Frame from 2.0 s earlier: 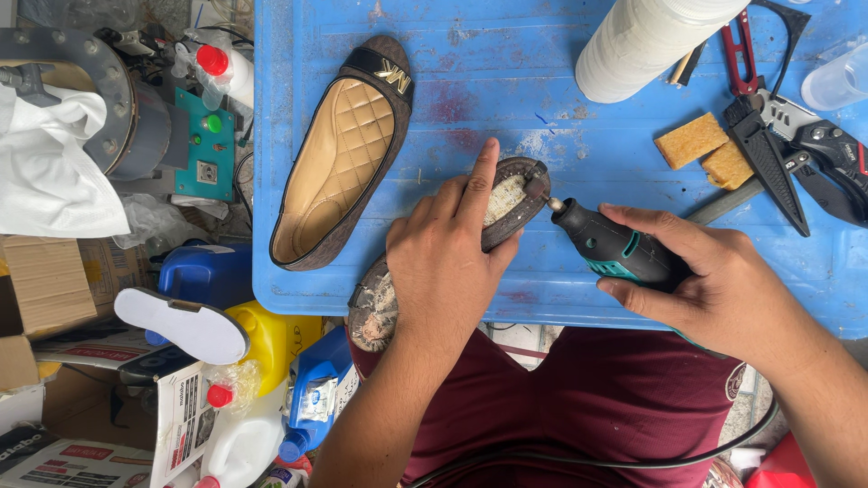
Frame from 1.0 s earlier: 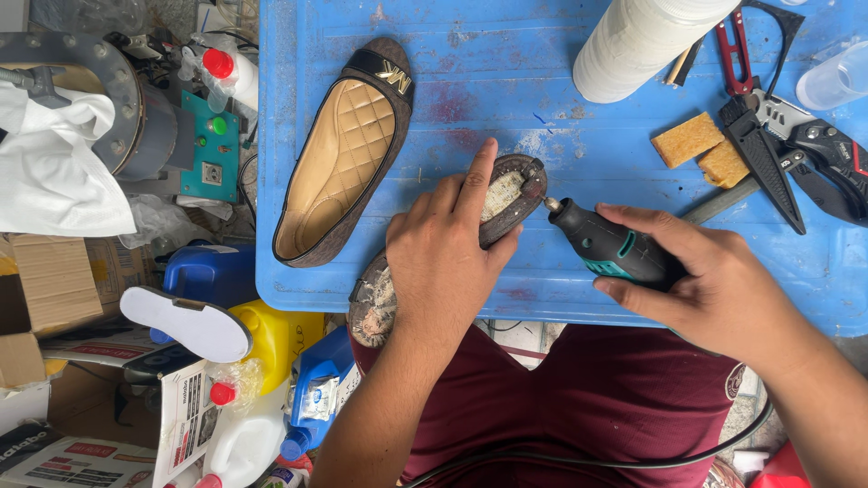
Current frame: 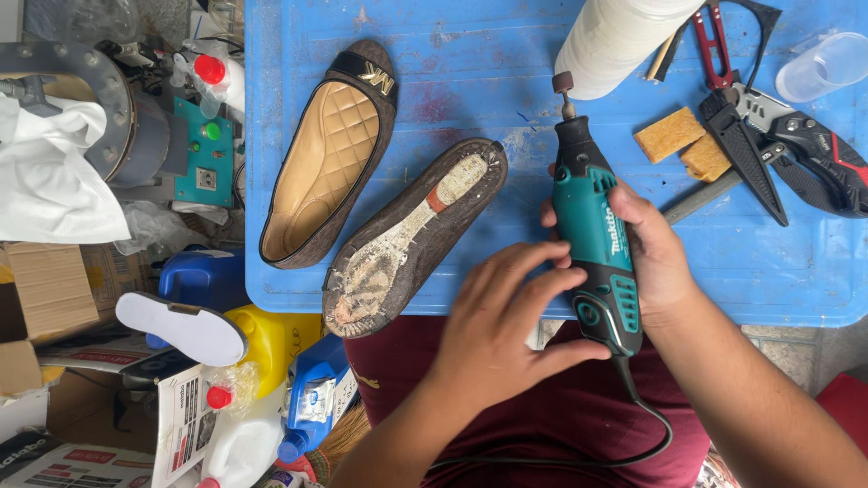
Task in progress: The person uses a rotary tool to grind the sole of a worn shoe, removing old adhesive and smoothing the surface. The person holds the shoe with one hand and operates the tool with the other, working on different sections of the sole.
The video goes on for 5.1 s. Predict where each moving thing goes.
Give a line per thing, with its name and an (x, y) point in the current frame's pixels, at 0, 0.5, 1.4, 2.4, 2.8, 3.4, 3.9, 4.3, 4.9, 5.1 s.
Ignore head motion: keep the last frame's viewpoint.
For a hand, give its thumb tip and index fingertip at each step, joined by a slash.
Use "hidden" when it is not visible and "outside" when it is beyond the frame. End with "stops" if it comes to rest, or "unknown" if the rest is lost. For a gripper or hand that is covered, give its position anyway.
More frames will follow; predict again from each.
teal and black rotary tool: (594, 233) (631, 254) (617, 258) (585, 270) (581, 282) (591, 276) (606, 262) stops
brown ballet flat shoe: (412, 233) (439, 221) (438, 222) (449, 224) stops
left hand: (606, 353)/(575, 273) (455, 256)/(406, 195) (455, 256)/(404, 200) (472, 260)/(410, 210) stops
right hand: (622, 188)/(562, 171) (598, 274)/(588, 198) (579, 276)/(572, 198) (553, 297)/(563, 219) (549, 307)/(554, 229) (556, 300)/(566, 222) (575, 284)/(585, 205) stops

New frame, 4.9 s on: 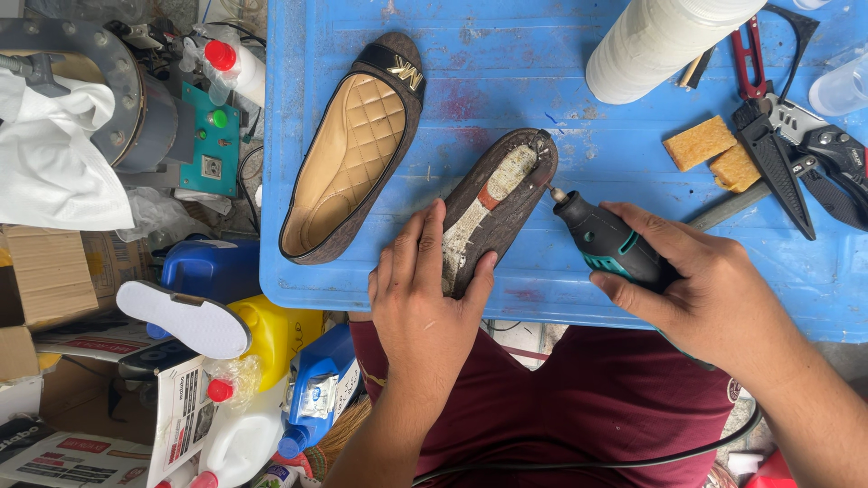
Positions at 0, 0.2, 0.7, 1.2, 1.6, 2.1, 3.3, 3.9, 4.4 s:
teal and black rotary tool: (636, 266) (637, 263) (633, 269) (637, 265) (636, 264) (633, 269) (647, 244) (621, 260) (706, 301)
brown ballet flat shoe: (472, 218) (471, 218) (472, 218) (472, 218) (472, 217) (471, 218) (449, 209) (450, 211) (472, 221)
left hand: (493, 259)/(433, 204) (493, 258)/(433, 202) (492, 258)/(435, 203) (492, 259)/(434, 204) (492, 257)/(434, 204) (492, 258)/(434, 205) (459, 248)/(421, 183) (464, 249)/(422, 183) (442, 306)/(357, 241)
right hand: (599, 286)/(613, 207) (603, 283)/(616, 207) (596, 291)/(609, 211) (601, 286)/(615, 208) (600, 284)/(615, 207) (595, 294)/(610, 214) (611, 273)/(620, 189) (590, 294)/(591, 210) (743, 298)/(680, 231)

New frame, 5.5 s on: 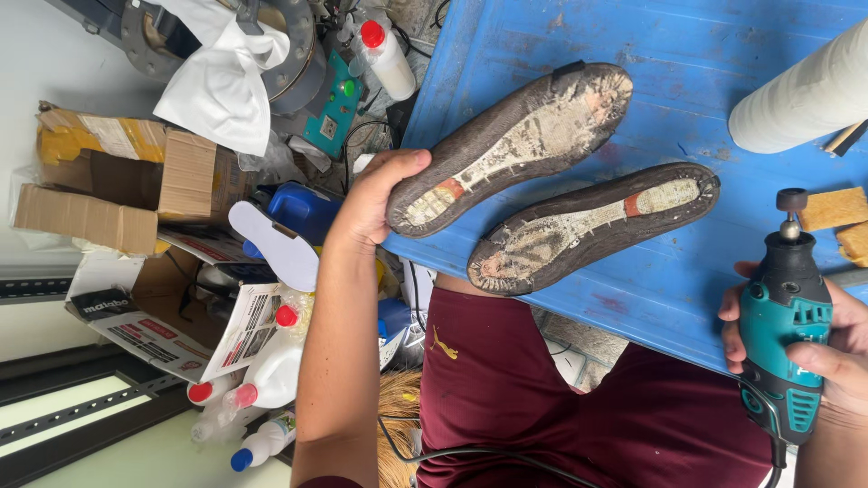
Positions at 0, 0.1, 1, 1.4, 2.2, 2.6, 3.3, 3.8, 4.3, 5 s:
teal and black rotary tool: (785, 332) (786, 332) (782, 340) (752, 349) (690, 326) (679, 323) (660, 345) (664, 344) (684, 324) (654, 347)
brown ballet flat shoe: (591, 224) (591, 224) (591, 224) (591, 224) (612, 207) stops
brown ballet flat shoe: (513, 146) (515, 149) (537, 140) stops
left hand: (421, 153)/(437, 161) (429, 155)/(446, 163) (474, 224)/(471, 218) (709, 457)/(671, 369) (566, 280)/(531, 189) (566, 276)/(533, 187) (565, 273)/(532, 190) stops
right hand: (792, 350)/(749, 266) (791, 350)/(750, 269) (789, 360)/(749, 283) (779, 371)/(731, 287) (652, 346)/(663, 265) (632, 338)/(646, 255) (616, 363)/(622, 280) (626, 360)/(636, 274) (644, 343)/(658, 264) (619, 368)/(622, 288)

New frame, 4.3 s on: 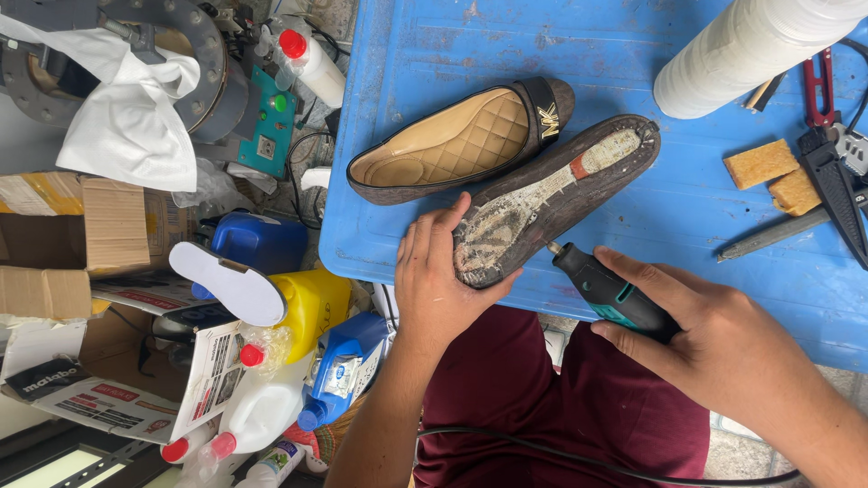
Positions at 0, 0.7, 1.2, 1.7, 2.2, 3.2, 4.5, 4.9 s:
teal and black rotary tool: (633, 308) (610, 335) (626, 322) (627, 332) (623, 331) (796, 291) (807, 313) (805, 309)
brown ballet flat shoe: (549, 197) (549, 196) (549, 198) (550, 198) (550, 200) (565, 208) (565, 208) (521, 139)
left hand: (517, 269)/(462, 196) (515, 273)/(462, 197) (517, 270)/(461, 197) (517, 269)/(463, 199) (518, 272)/(462, 198) (467, 247)/(449, 226) (571, 309)/(546, 264) (450, 145)/(448, 124)
right hand: (600, 333)/(600, 251) (581, 361)/(571, 280) (589, 346)/(588, 260) (595, 357)/(590, 271) (592, 356)/(589, 272) (827, 311)/(783, 233) (856, 336)/(810, 260) (854, 329)/(806, 257)

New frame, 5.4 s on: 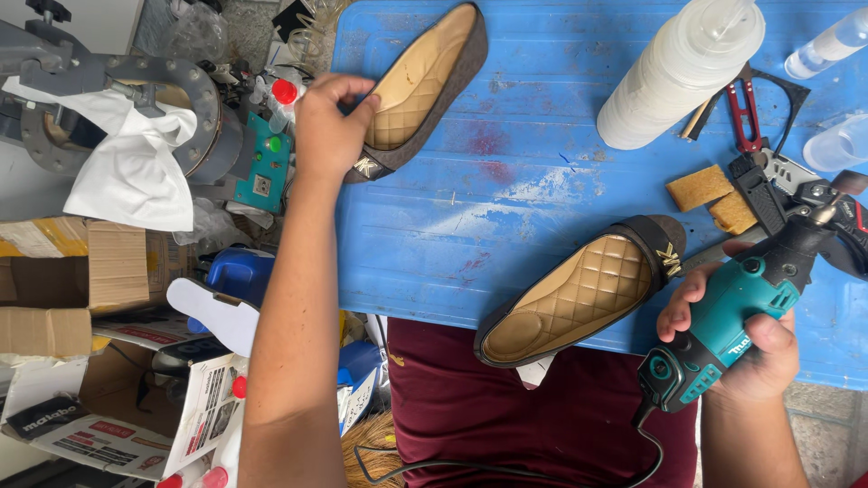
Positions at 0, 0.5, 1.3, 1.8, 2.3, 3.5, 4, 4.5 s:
teal and black rotary tool: (732, 312) (725, 312) (685, 309) (660, 303) (666, 307) (667, 301) (669, 300) (641, 305)
brown ballet flat shoe: (580, 293) (574, 288) (513, 233) (489, 230) (503, 247) (468, 255) (473, 259) (479, 262)
left hand: (376, 96)/(370, 80) (543, 366)/(521, 346) (430, 253)/(433, 242) (468, 308)/(433, 239) (489, 340)/(438, 249) (389, 229)/(396, 203) (436, 186)/(462, 189) (482, 177)/(496, 160)
right hand: (766, 327)/(731, 264) (771, 326)/(725, 264) (699, 314)/(675, 261) (668, 304)/(643, 240) (678, 305)/(662, 254) (682, 298)/(672, 260) (681, 299)/(670, 259) (629, 312)/(619, 259)

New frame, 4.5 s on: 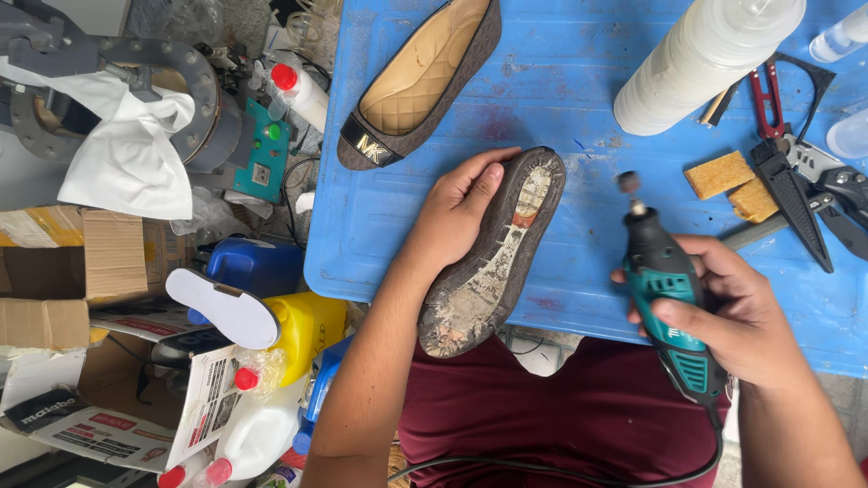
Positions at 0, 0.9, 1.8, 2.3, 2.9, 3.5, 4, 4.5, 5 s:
teal and black rotary tool: (670, 301) (668, 265) (680, 296) (690, 310) (648, 336) (638, 326) (632, 337) (665, 327) (659, 307)
brown ballet flat shoe: (494, 253) (478, 237) (441, 247) (478, 284) (514, 312) (515, 311) stops
left hand: (503, 166)/(517, 147) (467, 155)/(471, 124) (448, 279)/(394, 202) (496, 287)/(473, 255) (525, 332)/(511, 280) (528, 329)/(513, 294) (527, 328)/(516, 282) (470, 256)/(518, 249) (486, 256)/(520, 248)
right hand: (657, 309)/(646, 253) (639, 280)/(644, 207) (697, 301)/(638, 240) (696, 315)/(655, 253) (612, 360)/(627, 278) (607, 352)/(619, 270) (601, 368)/(605, 282) (636, 358)/(645, 270) (632, 342)/(640, 254)

